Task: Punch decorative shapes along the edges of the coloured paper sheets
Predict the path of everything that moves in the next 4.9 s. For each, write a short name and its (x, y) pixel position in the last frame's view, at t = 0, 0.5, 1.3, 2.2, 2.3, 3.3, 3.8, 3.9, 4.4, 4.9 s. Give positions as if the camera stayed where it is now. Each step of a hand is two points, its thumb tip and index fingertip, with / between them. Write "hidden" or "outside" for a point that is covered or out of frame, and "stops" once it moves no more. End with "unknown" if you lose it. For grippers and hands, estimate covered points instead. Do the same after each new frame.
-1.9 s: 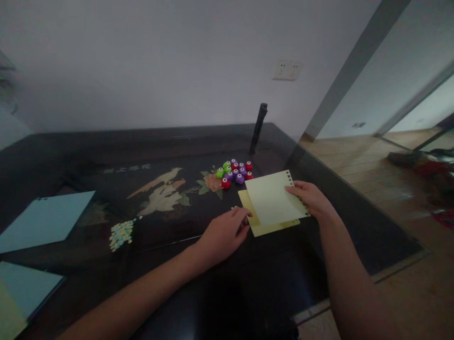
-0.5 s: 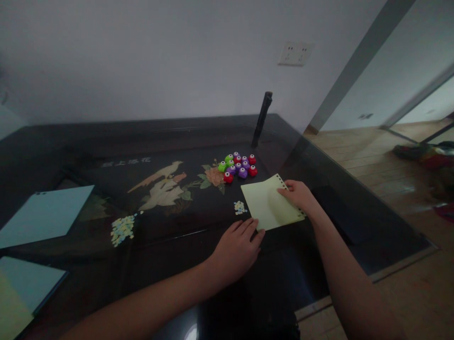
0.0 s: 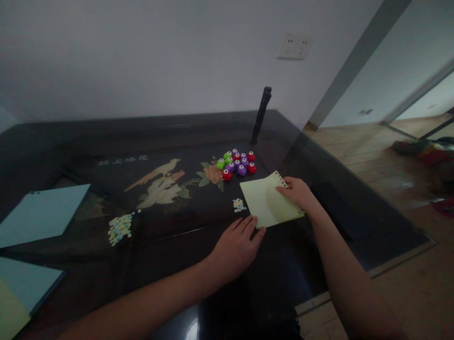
left hand: (257, 244)/(264, 230) (256, 244)/(264, 231) (257, 244)/(262, 230) (214, 278)/(208, 288) (213, 285)/(209, 292) (216, 290)/(210, 292) (217, 288)/(210, 290) stops
right hand: (277, 188)/(278, 189) (278, 188)/(278, 188) (277, 189)/(278, 184) (219, 265)/(230, 268) (219, 271)/(232, 271) (218, 279)/(234, 279) (219, 278)/(234, 279) (219, 279)/(234, 280) (220, 281)/(235, 283) (222, 282)/(236, 282)

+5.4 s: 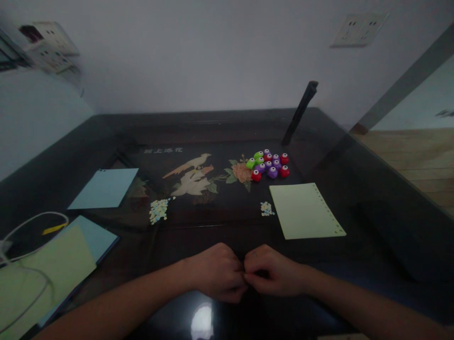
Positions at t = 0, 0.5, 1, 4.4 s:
left hand: (240, 288)/(234, 286) (241, 284)/(234, 285) (240, 293)/(229, 295) unknown
right hand: (246, 282)/(260, 287) (244, 279)/(260, 283) (242, 283)/(262, 287) (291, 329)/(278, 314)

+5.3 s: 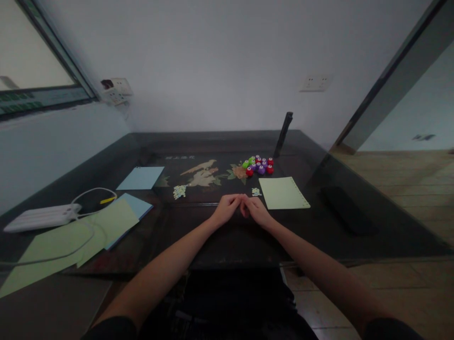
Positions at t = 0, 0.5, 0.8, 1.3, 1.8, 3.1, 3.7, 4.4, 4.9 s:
left hand: (244, 195)/(242, 211) (243, 195)/(241, 210) (244, 195)/(241, 210) (244, 194)/(240, 210) (244, 196)/(239, 210) (243, 197)/(240, 211) (243, 197)/(240, 211) (253, 193)/(258, 193) (268, 192)/(270, 192)
right hand: (242, 195)/(244, 216) (240, 195)/(242, 216) (240, 196)/(242, 215) (239, 196)/(243, 215) (239, 199)/(243, 216) (238, 198)/(243, 216) (237, 198)/(243, 216) (288, 184)/(287, 189) (295, 185)/(299, 181)

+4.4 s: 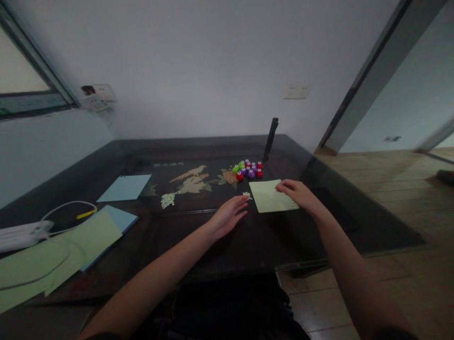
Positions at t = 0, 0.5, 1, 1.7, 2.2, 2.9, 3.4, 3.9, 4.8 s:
pale yellow-green punched paper sheets: (273, 195) (273, 196) (275, 195) (278, 193) (239, 189) (223, 197) (225, 198) (224, 200) (227, 201)
left hand: (243, 198)/(248, 198) (257, 196)/(260, 196) (260, 197)/(263, 196) (261, 202)/(263, 198) (221, 184)/(220, 179) (208, 194)/(199, 176) (207, 194)/(211, 183) (207, 195)/(209, 183) (207, 196)/(213, 185)
right hand: (277, 188)/(276, 192) (283, 187)/(287, 184) (283, 187)/(287, 183) (290, 192)/(290, 183) (256, 187)/(256, 180) (238, 200)/(241, 193) (239, 200)/(241, 190) (245, 198)/(248, 179) (247, 196)/(245, 183)

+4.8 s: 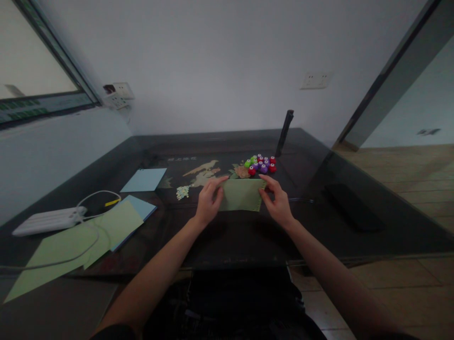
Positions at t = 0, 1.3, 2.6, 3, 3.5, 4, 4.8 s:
pale yellow-green punched paper sheets: (240, 195) (238, 194) (238, 212) stops
left hand: (221, 189)/(227, 178) (220, 190)/(222, 178) (220, 200)/(226, 191) (219, 200)/(226, 192) (220, 200)/(226, 193) (220, 201)/(225, 194) (251, 173)/(254, 165)
right hand: (261, 190)/(258, 177) (255, 193)/(258, 178) (258, 200)/(254, 193) (268, 218)/(257, 209) (277, 204)/(268, 199) (276, 203)/(268, 202) (263, 155)/(265, 151)

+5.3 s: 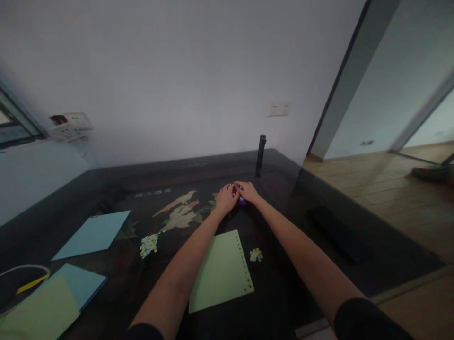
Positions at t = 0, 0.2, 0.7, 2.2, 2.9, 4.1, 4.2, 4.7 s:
pale yellow-green punched paper sheets: (222, 269) (222, 269) (222, 269) (222, 269) (220, 269) (207, 276) (205, 277) (200, 278)
bunch of colourful craft punches: (238, 194) (231, 197) (213, 213) (209, 217) stops
left hand: (238, 192)/(235, 185) (231, 195)/(228, 189) (207, 209)/(207, 202) (210, 233)/(216, 229) (218, 241)/(224, 238) (228, 259)/(235, 261) (227, 258)/(232, 261) (226, 255)/(228, 260)

